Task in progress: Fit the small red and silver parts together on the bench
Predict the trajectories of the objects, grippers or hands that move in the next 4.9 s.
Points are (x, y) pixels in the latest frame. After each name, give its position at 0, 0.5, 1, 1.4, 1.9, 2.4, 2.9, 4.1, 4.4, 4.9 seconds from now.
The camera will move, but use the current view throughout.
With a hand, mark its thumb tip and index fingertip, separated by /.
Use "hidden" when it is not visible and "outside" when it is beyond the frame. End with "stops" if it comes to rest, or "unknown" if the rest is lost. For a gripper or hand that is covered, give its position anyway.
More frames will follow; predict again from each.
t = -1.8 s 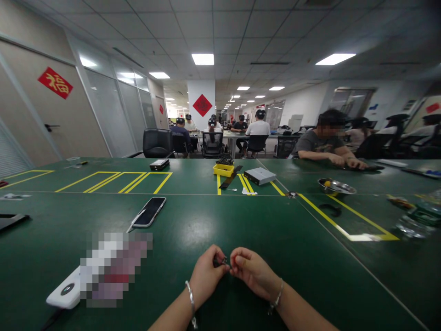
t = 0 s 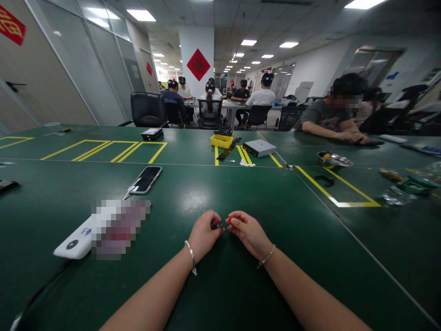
small dark red USB stick with silver plug: (217, 225) (217, 227) (218, 228) (264, 231) (325, 235) (384, 239) (384, 239) (384, 239) (384, 239) hidden
small orange-red cap: (228, 222) hidden hidden hidden hidden (407, 251) (407, 251) (407, 251) (407, 251) hidden
left hand: (221, 230)/(219, 226) (219, 227)/(218, 226) (218, 227)/(218, 227) (218, 227)/(216, 216) (217, 229)/(219, 223) (219, 231)/(221, 215) (226, 240)/(228, 220) (227, 238)/(229, 221) (228, 235)/(229, 236) (240, 255)/(244, 248)
right hand: (232, 221)/(231, 218) (224, 224)/(221, 223) (223, 227)/(219, 225) (268, 202)/(265, 199) (369, 232)/(368, 233) (287, 210)/(283, 202) (305, 208)/(306, 197) (251, 224)/(249, 212) (245, 226)/(243, 215) (344, 217)/(352, 211)

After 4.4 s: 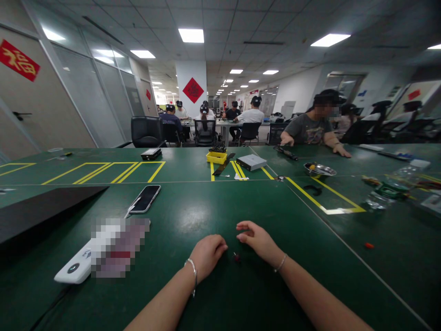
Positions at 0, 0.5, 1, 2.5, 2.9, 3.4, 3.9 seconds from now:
small dark red USB stick with silver plug: (236, 257) hidden hidden (214, 231) (217, 235) (216, 234) (243, 222)
small orange-red cap: (369, 246) hidden hidden (224, 233) (223, 236) (220, 233) hidden
left hand: (226, 248)/(227, 249) (238, 267)/(241, 260) (213, 230)/(214, 229) (216, 236)/(214, 230) (220, 240)/(217, 234) (216, 238)/(214, 235) (216, 241)/(216, 227)
right hand: (241, 238)/(238, 228) (332, 224)/(339, 217) (344, 234)/(339, 235) (227, 234)/(226, 230) (223, 236)/(222, 233) (223, 236)/(219, 231) (248, 219)/(246, 217)

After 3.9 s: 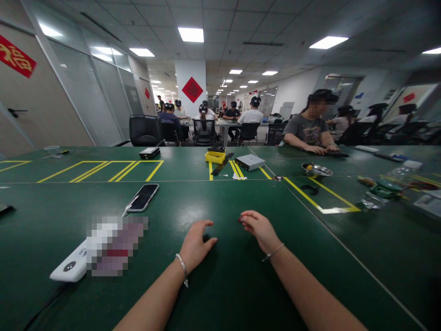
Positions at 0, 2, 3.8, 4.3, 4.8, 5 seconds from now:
small dark red USB stick with silver plug: (241, 221) hidden hidden (207, 231) stops
right hand: (246, 218)/(244, 216) (338, 233)/(332, 229) (334, 232)/(334, 232) (296, 218)/(296, 217) (225, 218)/(223, 221) (223, 226)/(221, 224)

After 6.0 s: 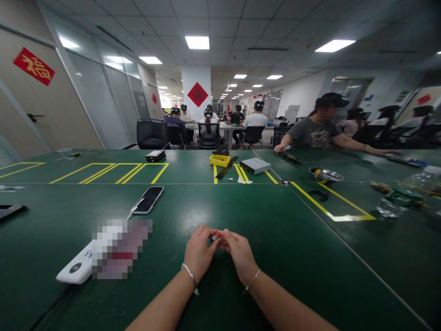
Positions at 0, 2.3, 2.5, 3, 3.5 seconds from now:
small dark red USB stick with silver plug: (214, 238) hidden (377, 252) (377, 252) hidden
small orange-red cap: (220, 234) (385, 256) (385, 256) (385, 256) hidden
left hand: (218, 239)/(218, 237) (220, 250)/(222, 237) (222, 254)/(225, 235) (226, 258)/(229, 240) (226, 259)/(229, 240)
right hand: (224, 231)/(217, 234) (332, 228)/(328, 222) (258, 237)/(252, 223) (314, 225)/(311, 218) unknown

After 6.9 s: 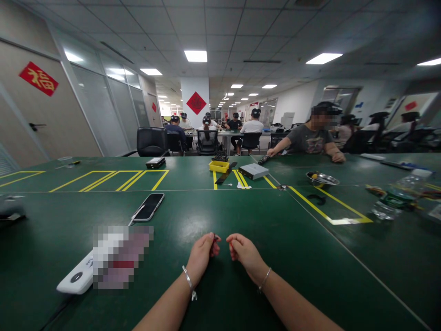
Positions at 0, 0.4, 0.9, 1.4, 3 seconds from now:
left hand: (214, 234)/(220, 241) (219, 240)/(219, 236) (222, 247)/(223, 244) (222, 248)/(225, 247) (222, 257)/(225, 251)
right hand: (231, 243)/(228, 243) (229, 241)/(227, 240) (225, 244)/(227, 244) (226, 242)/(223, 245) (377, 248)/(378, 240)

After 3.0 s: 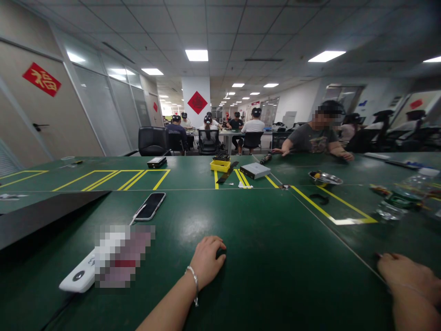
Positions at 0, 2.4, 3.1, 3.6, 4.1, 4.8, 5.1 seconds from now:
small dark red USB stick with silver plug: hidden hidden (234, 259) (226, 245) (222, 242) (216, 243) (214, 243)
small orange-red cap: hidden hidden (374, 254) hidden hidden (243, 237) (239, 245)
left hand: (223, 257)/(227, 250) (225, 263)/(233, 253) (233, 257)/(236, 261) (226, 245)/(226, 246) (224, 248)/(224, 239) (221, 244)/(222, 237) (220, 245)/(221, 238)

